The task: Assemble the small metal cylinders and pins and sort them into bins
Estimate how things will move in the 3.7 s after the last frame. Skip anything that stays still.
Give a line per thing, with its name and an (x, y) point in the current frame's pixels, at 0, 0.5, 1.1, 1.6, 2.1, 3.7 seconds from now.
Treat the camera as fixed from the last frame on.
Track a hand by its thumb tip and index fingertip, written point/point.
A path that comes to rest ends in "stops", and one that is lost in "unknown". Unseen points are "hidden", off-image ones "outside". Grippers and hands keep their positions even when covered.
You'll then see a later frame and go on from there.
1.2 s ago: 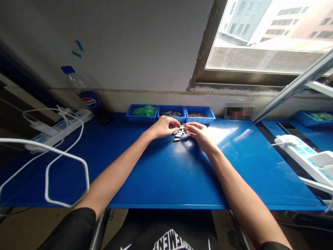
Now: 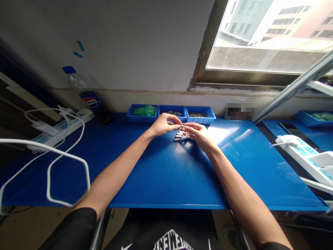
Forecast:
left hand: (182, 127)/(182, 125) (178, 125)/(182, 124) (174, 129)/(177, 131) (174, 126)/(179, 121) (182, 122)/(180, 120) (182, 121)/(179, 122)

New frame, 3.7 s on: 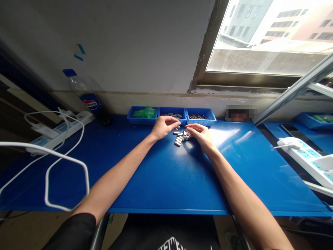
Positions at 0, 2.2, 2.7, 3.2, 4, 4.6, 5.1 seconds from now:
left hand: (183, 124)/(180, 124) (179, 132)/(180, 134) (179, 132)/(180, 133) (179, 132)/(180, 134) (176, 133)/(180, 132) (175, 120)/(174, 120) (177, 129)/(181, 127)

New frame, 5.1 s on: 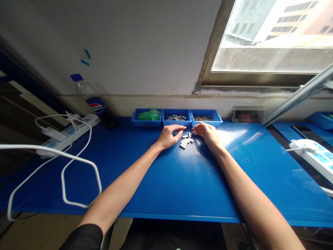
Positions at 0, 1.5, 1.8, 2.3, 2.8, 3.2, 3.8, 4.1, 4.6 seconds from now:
small metal cylinder: hidden hidden (192, 136) (190, 129) (186, 132) (177, 119) hidden hidden hidden
small metal cylinder: hidden hidden hidden hidden hidden (191, 139) (190, 130) (186, 132) (180, 126)
left hand: (183, 132)/(187, 129) (181, 129)/(183, 129) (182, 132)/(184, 132) (185, 134)/(186, 130) (185, 133)/(184, 130) (178, 125)/(177, 118) (183, 131)/(184, 128) (186, 134)/(186, 130) (181, 128)/(182, 124)
right hand: (200, 122)/(196, 128) (190, 134)/(189, 132) (192, 135)/(192, 133) (191, 128)/(190, 128) (187, 134)/(188, 131) (192, 141)/(192, 138) (192, 130)/(192, 130) (189, 133)/(188, 131) (188, 134)/(190, 133)

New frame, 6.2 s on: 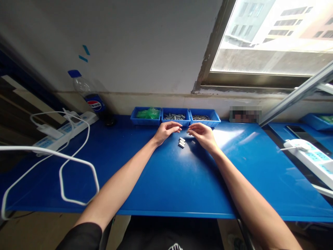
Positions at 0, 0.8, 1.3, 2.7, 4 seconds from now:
small metal cylinder: (188, 131) (183, 130) (173, 113) hidden hidden
small metal cylinder: hidden hidden (183, 139) (185, 131) (177, 124)
left hand: (180, 128)/(182, 126) (184, 131)/(182, 130) (172, 119)/(171, 113) (184, 134)/(185, 130) (177, 124)/(177, 122)
right hand: (189, 131)/(189, 128) (186, 134)/(189, 130) (184, 136)/(185, 131) (186, 131)/(185, 132) (185, 137)/(185, 138)

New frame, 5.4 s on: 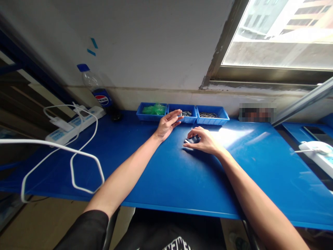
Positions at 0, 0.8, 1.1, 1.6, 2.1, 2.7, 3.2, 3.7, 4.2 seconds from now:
small metal cylinder: (186, 142) (193, 125) (189, 126) (189, 128) (189, 127) (188, 126) hidden hidden hidden
left hand: (180, 118)/(179, 111) (185, 123)/(186, 122) (187, 125)/(188, 123) (191, 131)/(190, 127) (190, 130)/(189, 127) (190, 127)/(187, 125) (184, 122)/(184, 111) (190, 131)/(190, 132) (191, 135)/(190, 135)
right hand: (184, 145)/(189, 141) (197, 124)/(196, 124) (192, 129)/(193, 126) (192, 129)/(191, 127) (192, 128)/(191, 124) (190, 129)/(190, 128) (191, 128)/(191, 127) (193, 128)/(196, 131) (194, 130)/(195, 128)

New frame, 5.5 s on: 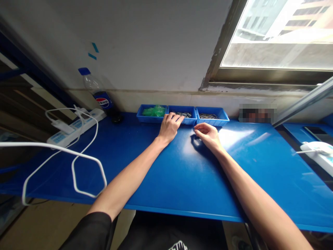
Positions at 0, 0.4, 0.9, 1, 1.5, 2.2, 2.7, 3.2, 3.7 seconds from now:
blue plastic bin of metal cylinders: (182, 115) (182, 116) (183, 120) (183, 120) (183, 120) (184, 120) (184, 120) (184, 124) (185, 118)
left hand: (177, 122)/(184, 117) (177, 124)/(183, 123) (182, 131)/(185, 131) (185, 133)/(187, 132) (188, 136)/(193, 133) (191, 138)/(191, 132) (191, 139)/(194, 125) (195, 142)/(194, 130) (193, 138)/(193, 133)
right hand: (194, 131)/(195, 129) (197, 125)/(198, 125) (194, 128)/(197, 125) (194, 128)/(198, 126) (194, 129)/(198, 129) (195, 130)/(201, 131) (196, 131)/(201, 131) (198, 134)/(196, 133) (198, 128)/(201, 128)

